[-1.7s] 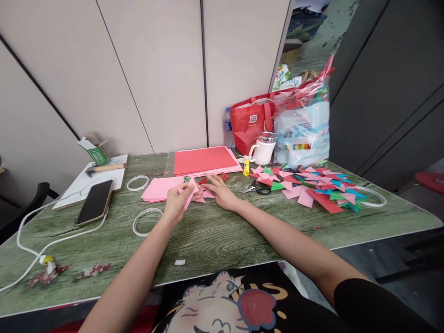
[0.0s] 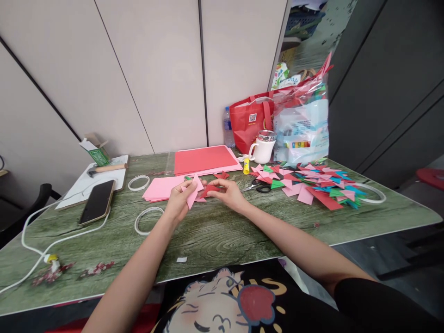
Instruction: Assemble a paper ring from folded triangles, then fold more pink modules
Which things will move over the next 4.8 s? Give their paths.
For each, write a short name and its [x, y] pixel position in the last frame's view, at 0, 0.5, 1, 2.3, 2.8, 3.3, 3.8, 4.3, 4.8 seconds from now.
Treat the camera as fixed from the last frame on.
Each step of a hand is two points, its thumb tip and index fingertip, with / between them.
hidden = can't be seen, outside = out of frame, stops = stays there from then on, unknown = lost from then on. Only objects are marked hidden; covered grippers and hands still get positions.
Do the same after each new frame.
red folded paper triangle: [212, 190] [212, 187] [213, 184] [215, 185] [215, 185] [215, 181] [213, 183] stops
left hand: [199, 184]/[202, 181] [204, 188]/[207, 190] [201, 185]/[204, 187] [202, 189]/[201, 182] [202, 189]/[201, 183] [203, 188]/[207, 190] [206, 191]/[209, 194] [207, 193]/[210, 196] [208, 194]/[210, 199]

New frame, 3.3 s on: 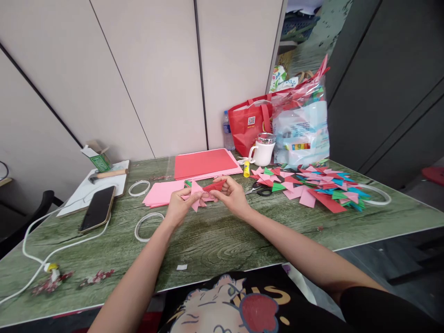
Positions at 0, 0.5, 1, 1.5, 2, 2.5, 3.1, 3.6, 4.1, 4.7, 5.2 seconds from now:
pink paper triangle chain: [197, 195] [198, 197] [198, 199] [199, 200] [199, 201] [165, 192] [174, 193] [193, 201] stops
red folded paper triangle: [214, 187] [212, 189] [211, 191] [212, 192] [211, 191] [160, 176] [174, 176] [203, 189] stops
pink folded paper triangle: hidden hidden hidden hidden hidden [206, 199] [206, 199] [207, 203] [221, 185] [217, 187] [220, 189]
left hand: [202, 194]/[207, 195] [206, 196]/[209, 199] [207, 199]/[210, 201] [208, 200]/[210, 204] [208, 199]/[210, 199] [164, 181]/[165, 181] [172, 180]/[176, 183] [199, 192]/[198, 189] [199, 190]/[196, 191] [197, 188]/[198, 186] [200, 192]/[192, 190]
right hand: [211, 193]/[215, 183] [210, 191]/[213, 190] [211, 194]/[217, 195] [210, 194]/[218, 195] [209, 193]/[214, 195] [201, 185]/[196, 184] [204, 180]/[202, 182] [208, 206]/[209, 196] [221, 187]/[219, 188] [218, 194]/[215, 183] [216, 192]/[216, 186]

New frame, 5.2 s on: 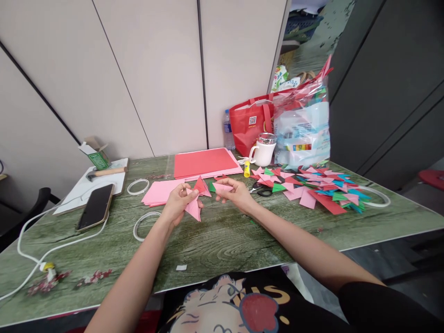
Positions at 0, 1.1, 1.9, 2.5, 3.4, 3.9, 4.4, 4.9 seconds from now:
pink paper triangle chain: [194, 202] [198, 194] [198, 195] [197, 195] [204, 201] [201, 208] stops
left hand: [201, 191]/[192, 189] [204, 196]/[204, 192] [204, 196]/[204, 192] [205, 196]/[205, 192] [212, 200]/[212, 199] [209, 199]/[211, 196] [211, 201]/[212, 202] [210, 199]/[213, 201]
right hand: [217, 192]/[217, 186] [220, 196]/[221, 195] [220, 199]/[219, 199] [221, 198]/[219, 199] [216, 196]/[218, 189] [215, 193]/[223, 195] stops

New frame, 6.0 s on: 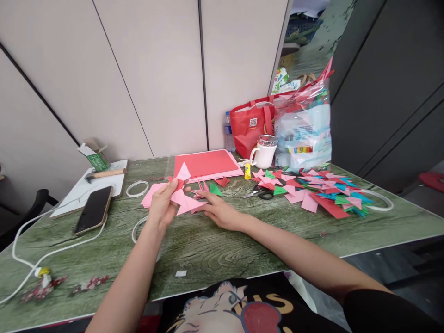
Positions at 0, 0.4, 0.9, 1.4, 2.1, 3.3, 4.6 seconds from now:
pink paper triangle chain: [182, 198] [191, 200] [198, 212] [203, 213] [202, 194] [205, 200] [203, 207]
red folded paper triangle: [177, 184] [184, 192] [191, 202] [198, 204] hidden hidden hidden
pink folded paper triangle: [183, 172] [185, 177] [196, 187] [202, 190] [202, 193] [201, 197] [201, 191]
pink folded paper triangle: [199, 207] [206, 201] [214, 194] [214, 195] [223, 189] [222, 197] [220, 189]
left hand: [179, 180]/[179, 181] [187, 187]/[187, 183] [197, 193]/[198, 192] [204, 196]/[204, 196] [204, 198]/[200, 193] [205, 202]/[203, 198] [206, 197]/[207, 195]
right hand: [207, 212]/[197, 212] [208, 214]/[198, 215] [217, 193]/[213, 195] [216, 194]/[214, 195] [220, 191]/[218, 189] [215, 201]/[213, 200] [217, 193]/[221, 191]

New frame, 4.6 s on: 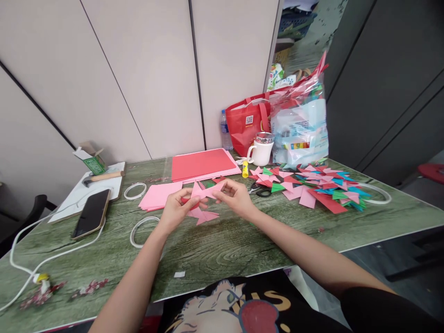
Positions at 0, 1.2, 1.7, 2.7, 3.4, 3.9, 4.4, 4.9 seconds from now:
pink paper triangle chain: [200, 208] [200, 220] [201, 221] [199, 213] [202, 216] [202, 218] [201, 216] [201, 202]
pink folded paper triangle: [197, 191] [200, 197] [199, 198] [188, 198] [194, 204] [194, 204] [193, 202] hidden
pink folded paper triangle: [216, 189] [214, 195] [212, 193] [199, 188] [201, 192] [202, 191] [201, 191] [199, 198]
red folded paper triangle: [219, 180] [219, 180] [219, 180] [221, 183] [216, 190] [221, 196] [222, 185] [222, 194]
left hand: [202, 197]/[203, 196] [207, 205]/[209, 212] [205, 208]/[209, 209] [196, 194]/[194, 192] [200, 195]/[209, 198] [202, 195]/[208, 203] [202, 196]/[207, 203] [205, 203]/[207, 204]
right hand: [213, 193]/[217, 191] [209, 204]/[216, 202] [209, 198]/[218, 199] [225, 184]/[223, 183] [215, 195]/[212, 186] [219, 189]/[220, 186] [219, 186]/[219, 184] [219, 198]/[218, 192]

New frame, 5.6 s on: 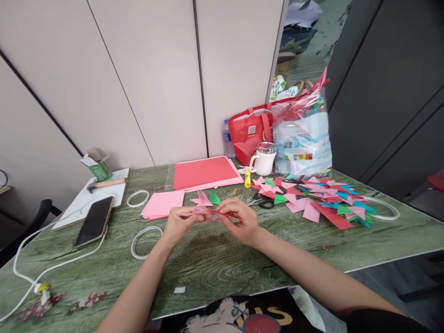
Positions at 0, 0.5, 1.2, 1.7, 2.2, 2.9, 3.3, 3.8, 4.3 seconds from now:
pink paper triangle chain: [203, 214] [201, 211] [206, 216] [204, 212] [206, 217] [207, 224] stops
pink folded paper triangle: [200, 211] [197, 206] [202, 200] [201, 207] [202, 206] stops
red folded paper triangle: [223, 215] [223, 210] [225, 198] [224, 208] [225, 206] [225, 203] stops
left hand: [206, 216]/[209, 217] [201, 212]/[205, 213] [205, 209]/[208, 207] stops
right hand: [221, 216]/[220, 214] [220, 214]/[218, 212] [220, 203]/[223, 196] [221, 210]/[221, 207] [220, 209]/[221, 204] [218, 207]/[221, 200] stops

